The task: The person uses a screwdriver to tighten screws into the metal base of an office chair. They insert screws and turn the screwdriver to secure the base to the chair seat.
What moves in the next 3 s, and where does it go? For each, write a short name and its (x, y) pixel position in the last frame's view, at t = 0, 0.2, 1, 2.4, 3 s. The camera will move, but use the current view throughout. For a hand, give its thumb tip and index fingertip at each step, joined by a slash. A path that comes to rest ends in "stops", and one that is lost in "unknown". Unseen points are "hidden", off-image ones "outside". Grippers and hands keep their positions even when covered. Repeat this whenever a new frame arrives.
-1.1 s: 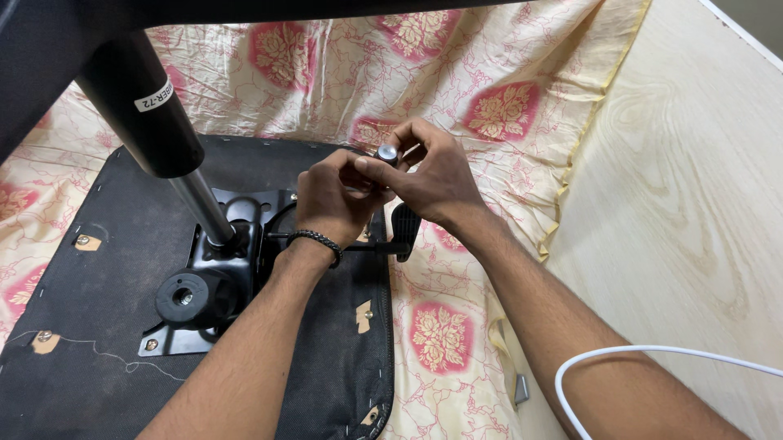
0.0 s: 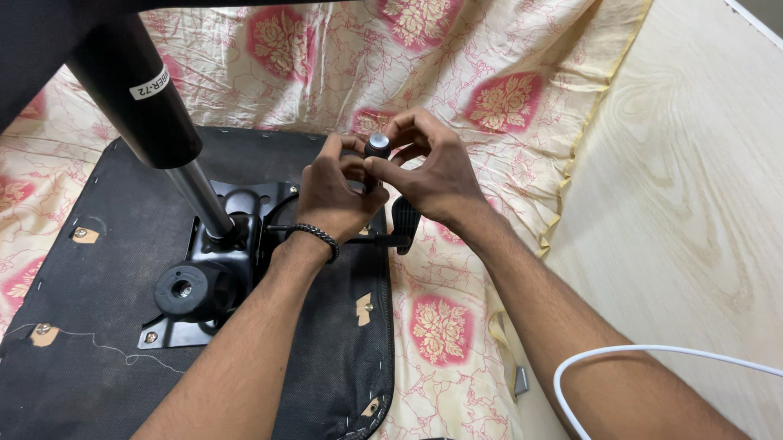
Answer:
left hand: (387, 188)/(363, 150) (386, 186)/(371, 169) (386, 186)/(368, 174) (373, 182)/(379, 174) (389, 191)/(383, 178)

